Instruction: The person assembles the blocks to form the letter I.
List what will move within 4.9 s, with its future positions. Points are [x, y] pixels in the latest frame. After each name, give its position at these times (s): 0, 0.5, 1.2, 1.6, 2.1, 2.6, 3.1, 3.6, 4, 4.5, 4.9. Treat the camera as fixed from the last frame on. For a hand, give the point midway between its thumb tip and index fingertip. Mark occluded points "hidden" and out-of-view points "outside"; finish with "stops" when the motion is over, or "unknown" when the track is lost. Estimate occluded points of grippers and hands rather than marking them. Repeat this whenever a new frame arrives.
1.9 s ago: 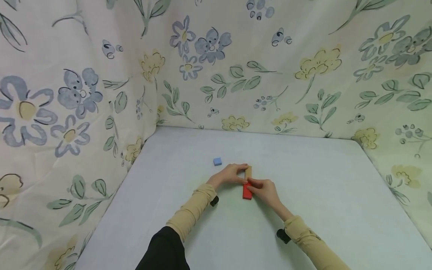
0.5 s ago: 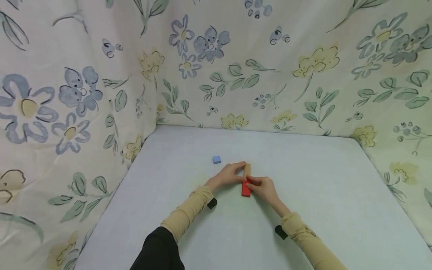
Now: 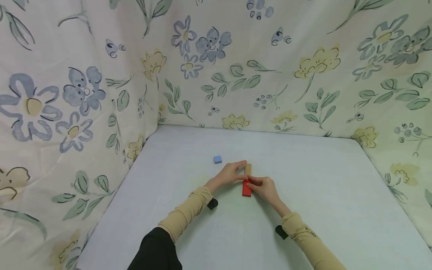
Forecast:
left hand: [247, 170] [243, 165] [230, 155] [224, 152] [220, 149] [217, 150] [216, 156] [216, 158] stops

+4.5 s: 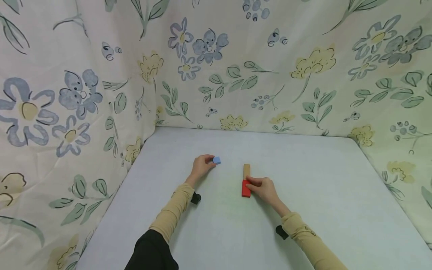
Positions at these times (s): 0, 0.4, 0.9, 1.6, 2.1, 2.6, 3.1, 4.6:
small blue block: [217, 160] [216, 160] [217, 160] [217, 161] [221, 160] [227, 161] [237, 158] [246, 152]
left hand: [214, 161] [214, 161] [214, 161] [215, 162] [219, 161] [226, 161] [236, 159] [245, 151]

